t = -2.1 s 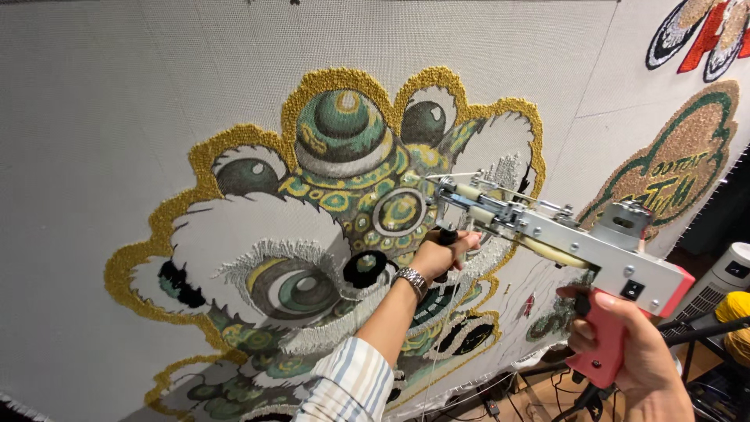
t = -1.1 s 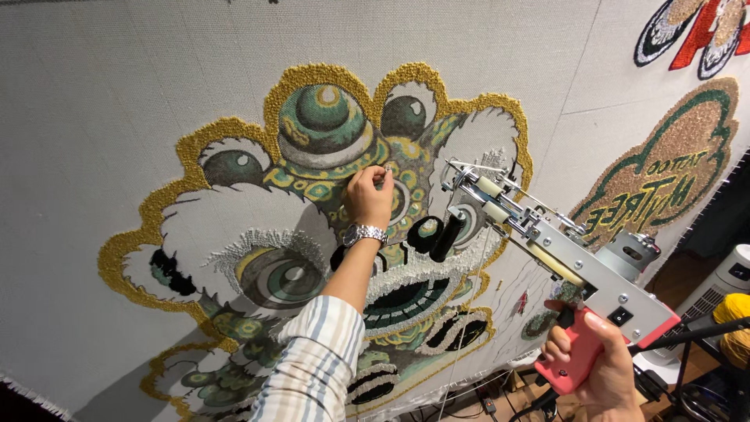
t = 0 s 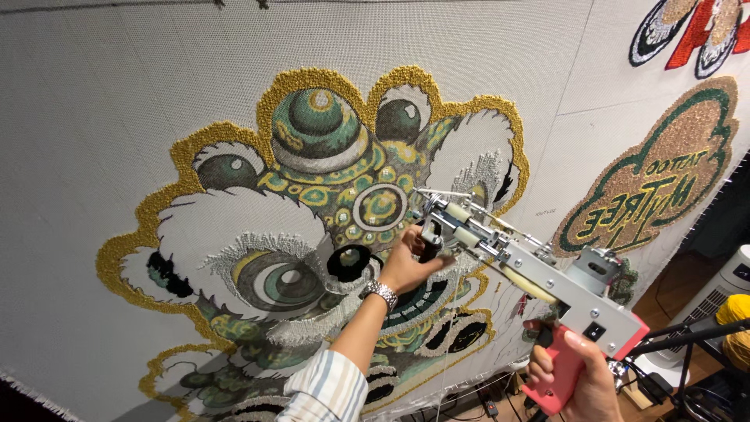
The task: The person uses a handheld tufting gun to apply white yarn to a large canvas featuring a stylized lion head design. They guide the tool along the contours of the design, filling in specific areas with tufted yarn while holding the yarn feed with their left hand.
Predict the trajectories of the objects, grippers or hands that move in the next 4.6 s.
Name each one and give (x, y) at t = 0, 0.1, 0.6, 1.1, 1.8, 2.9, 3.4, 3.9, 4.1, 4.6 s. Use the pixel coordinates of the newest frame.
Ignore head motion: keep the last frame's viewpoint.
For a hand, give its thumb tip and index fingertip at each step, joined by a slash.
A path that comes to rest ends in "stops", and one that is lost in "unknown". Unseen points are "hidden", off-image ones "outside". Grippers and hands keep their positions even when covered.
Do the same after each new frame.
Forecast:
tufting gun with pink handle: (551, 281) (548, 283) (543, 282) (544, 285) (517, 281) (495, 260) (472, 254) (471, 254) (474, 256) (509, 260)
white yarn strand: (448, 316) (448, 316) (436, 323) (433, 326) (418, 324) (404, 308) (396, 300) (394, 297) (395, 297) (409, 308)
left hand: (450, 263)/(430, 244) (458, 267)/(442, 241) (449, 262)/(452, 267) (446, 274)/(448, 279) (429, 275)/(433, 274) (425, 251)/(424, 250) (416, 235)/(411, 237) (415, 235)/(410, 234) (418, 237)/(414, 233) (431, 252)/(437, 253)
right hand: (571, 335)/(552, 329) (568, 337)/(549, 330) (568, 334)/(534, 333) (569, 336)/(546, 340) (536, 329)/(510, 325) (497, 299)/(482, 302) (459, 285)/(462, 291) (460, 287)/(466, 294) (463, 289)/(467, 295) (524, 307)/(512, 303)

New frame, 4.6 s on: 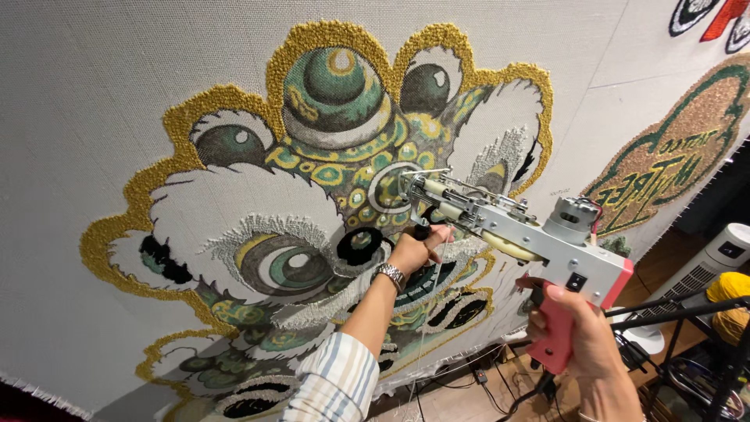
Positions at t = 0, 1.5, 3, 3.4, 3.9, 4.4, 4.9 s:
tufting gun with pink handle: (533, 240) (532, 246) (500, 229) (533, 239) (557, 245) (544, 250) (536, 243)
white yarn strand: (431, 293) (429, 300) (414, 279) (434, 290) (439, 300) (438, 309) (430, 305)
left hand: (446, 231)/(450, 232) (447, 245)/(443, 245) (434, 216)/(427, 207) (448, 229)/(450, 229) (462, 239)/(458, 242) (454, 247)/(453, 256) (449, 246)/(445, 253)
right hand: (555, 291)/(537, 285) (554, 295)/(528, 294) (506, 273)/(502, 275) (554, 288)/(536, 283) (588, 303)/(568, 303) (571, 302)/(558, 306) (559, 292)/(547, 298)

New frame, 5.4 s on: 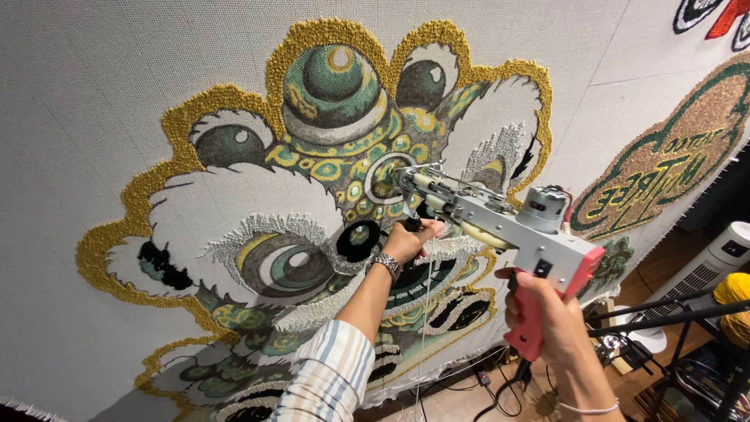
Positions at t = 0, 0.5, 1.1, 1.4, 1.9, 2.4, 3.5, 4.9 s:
tufting gun with pink handle: (510, 230) (487, 236) (499, 234) (523, 231) (562, 241) (548, 249) (500, 228) (545, 239)
white yarn strand: (428, 291) (413, 284) (425, 278) (433, 286) (447, 297) (445, 305) (428, 285) (442, 292)
left hand: (439, 226)/(438, 228) (426, 216)/(422, 216) (435, 216)/(428, 208) (445, 224)/(445, 223) (463, 236)/(462, 240) (455, 245)/(458, 250) (436, 221)/(434, 225) (454, 229)/(457, 233)
right hand: (523, 278)/(509, 279) (493, 276)/(495, 280) (506, 277)/(505, 277) (545, 280)/(532, 277) (595, 297)/(574, 285) (579, 298)/(564, 298) (513, 274)/(504, 271) (577, 288)/(557, 277)

